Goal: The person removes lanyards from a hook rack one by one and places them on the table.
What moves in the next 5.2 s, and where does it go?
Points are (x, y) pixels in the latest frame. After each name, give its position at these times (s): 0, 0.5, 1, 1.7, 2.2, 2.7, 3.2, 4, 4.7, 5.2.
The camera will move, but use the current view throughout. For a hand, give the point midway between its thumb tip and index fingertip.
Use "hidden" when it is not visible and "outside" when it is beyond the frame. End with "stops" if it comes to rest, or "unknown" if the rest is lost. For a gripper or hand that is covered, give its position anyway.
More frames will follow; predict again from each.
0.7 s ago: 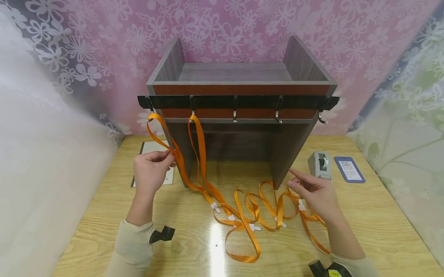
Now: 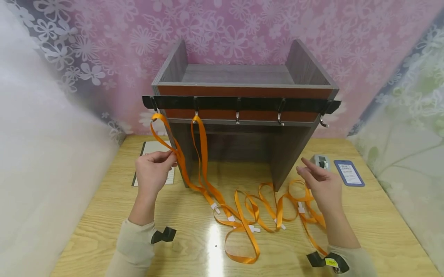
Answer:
orange lanyard with white clip: (205, 165) (205, 165) (205, 165) (205, 165) (205, 165) (208, 161) (213, 161) (213, 158) (197, 139) (179, 146)
orange lanyard with white clip: (179, 156) (178, 155) (176, 162) (174, 148) stops
left hand: (181, 153) (180, 154) (175, 156) (188, 158) (207, 156) (214, 159) (217, 163) (216, 163) (200, 145) (182, 157)
right hand: (304, 164) (297, 157) (296, 156) (296, 155) (296, 156) (296, 156) (296, 157) stops

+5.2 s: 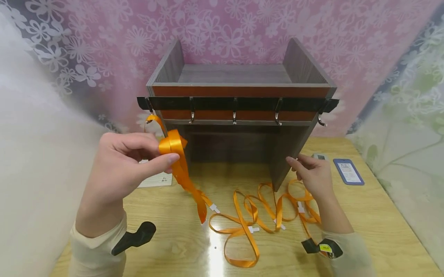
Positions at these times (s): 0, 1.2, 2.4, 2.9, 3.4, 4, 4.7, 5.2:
orange lanyard with white clip: (175, 148) (169, 178) (188, 207) (193, 210) (194, 213) stops
left hand: (178, 159) (175, 194) (194, 220) (202, 226) (204, 228) (200, 220) (182, 194) (172, 175)

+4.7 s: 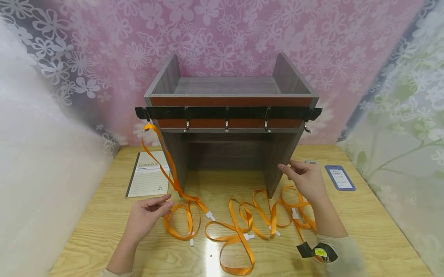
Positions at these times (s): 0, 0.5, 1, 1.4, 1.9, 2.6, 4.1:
orange lanyard with white clip: (173, 169) (173, 169) (173, 169) (169, 171) (173, 164) (174, 161) (125, 164)
left hand: (178, 200) (168, 181) (170, 171) (172, 167) (182, 165) (184, 165) (128, 162)

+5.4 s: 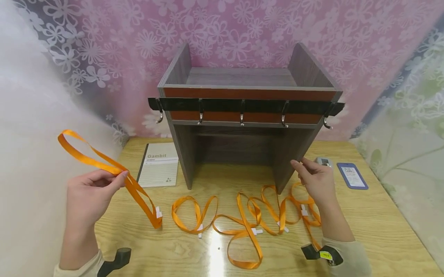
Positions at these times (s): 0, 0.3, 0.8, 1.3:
orange lanyard with white clip: (125, 175) (131, 184) (141, 197) (147, 200)
left hand: (131, 176) (138, 185) (151, 202) (158, 206)

